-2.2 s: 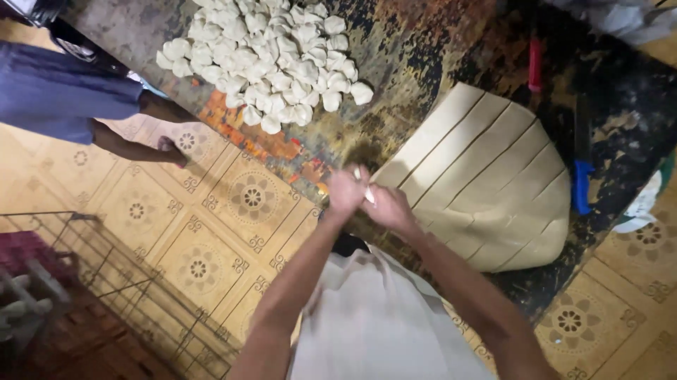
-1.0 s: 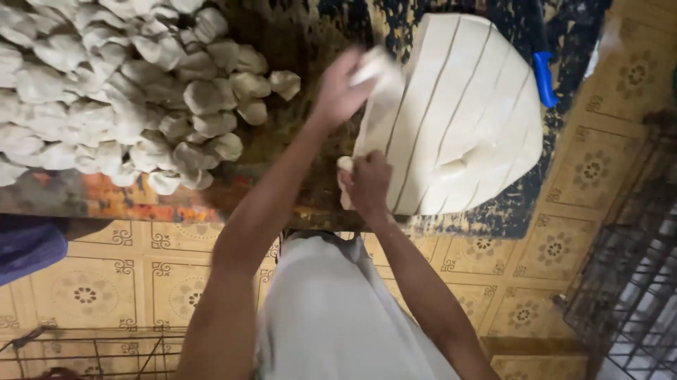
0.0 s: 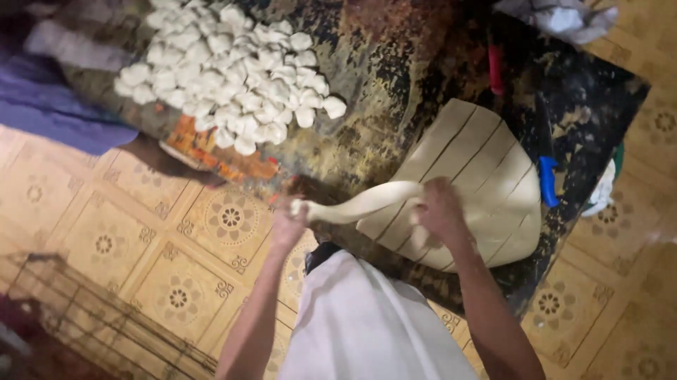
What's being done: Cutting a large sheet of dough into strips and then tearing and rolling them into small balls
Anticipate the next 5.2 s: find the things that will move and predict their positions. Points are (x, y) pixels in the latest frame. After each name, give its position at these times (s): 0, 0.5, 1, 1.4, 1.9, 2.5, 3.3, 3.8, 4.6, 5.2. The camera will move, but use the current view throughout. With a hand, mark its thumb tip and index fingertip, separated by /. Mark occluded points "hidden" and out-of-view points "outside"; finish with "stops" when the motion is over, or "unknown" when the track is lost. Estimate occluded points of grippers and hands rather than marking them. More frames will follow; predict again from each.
long dough strip: (370, 201) (394, 206) (393, 206) (401, 199) (406, 194) (405, 202) (400, 213) (407, 211) (396, 229) (380, 227)
small dough piece: hidden (319, 193) (301, 159) hidden hidden hidden hidden hidden hidden hidden
left hand: (308, 208)/(302, 200) (329, 187)/(326, 194) (315, 171)/(297, 156) (341, 208)/(342, 200) (336, 187)/(335, 196) (346, 199)/(347, 193) (353, 214)/(345, 197) (343, 189)/(340, 198) (358, 207)/(358, 200) (340, 164)/(334, 173)
right hand: (413, 213)/(421, 187) (322, 200)/(332, 203) (318, 228)/(323, 215) (346, 221)/(340, 197) (334, 222)/(343, 221) (343, 214)/(342, 188) (330, 194)/(330, 196) (337, 213)/(347, 213) (353, 213)/(358, 208) (344, 213)/(348, 203)

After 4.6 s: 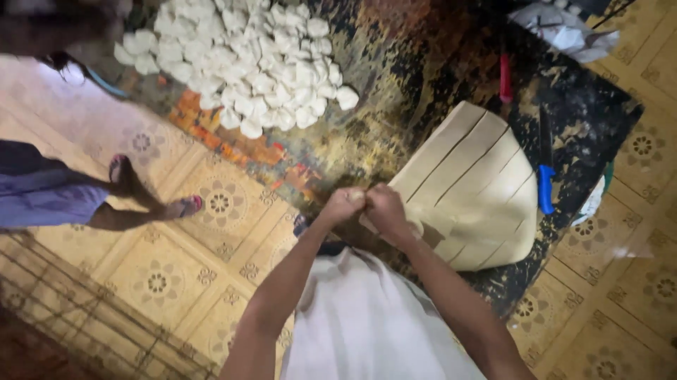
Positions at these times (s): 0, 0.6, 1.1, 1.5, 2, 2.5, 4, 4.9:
long dough strip: (407, 225) (393, 221) (368, 212) (385, 212) (380, 191) (377, 202) (377, 200) (381, 181)
small dough piece: hidden hidden hidden (370, 196) (355, 144) hidden hidden hidden
left hand: (368, 201)/(367, 193) (357, 155)/(350, 164) (366, 206)/(366, 192) (382, 192)/(375, 203) (367, 154)/(351, 139) (387, 205)/(389, 194) (382, 187)/(380, 192) (364, 168)/(348, 150)
right hand: (364, 206)/(369, 202) (357, 205)/(360, 196) (371, 223)/(376, 208) (364, 215)/(376, 187) (370, 196)/(376, 186) (377, 214)/(383, 193) (369, 219)/(379, 181) (360, 199)/(365, 180)

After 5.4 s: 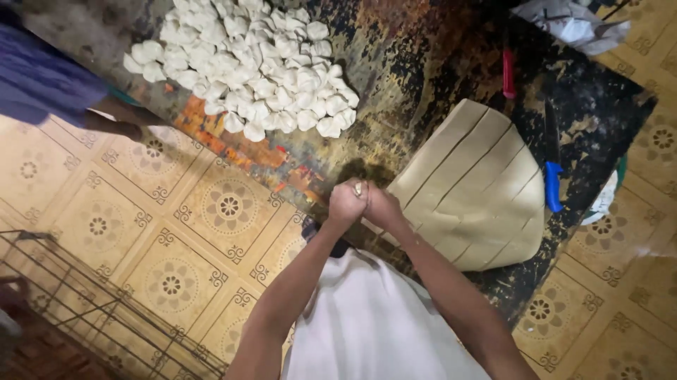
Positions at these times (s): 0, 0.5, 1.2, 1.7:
long dough strip: (362, 193) (354, 177) (344, 210) (290, 187)
left hand: (364, 182)/(360, 192) (322, 150)/(295, 123) (346, 198)/(347, 202) (292, 178)/(288, 186)
right hand: (354, 205)/(363, 194) (336, 202)/(345, 171) (336, 225)/(345, 189) (293, 206)/(300, 207)

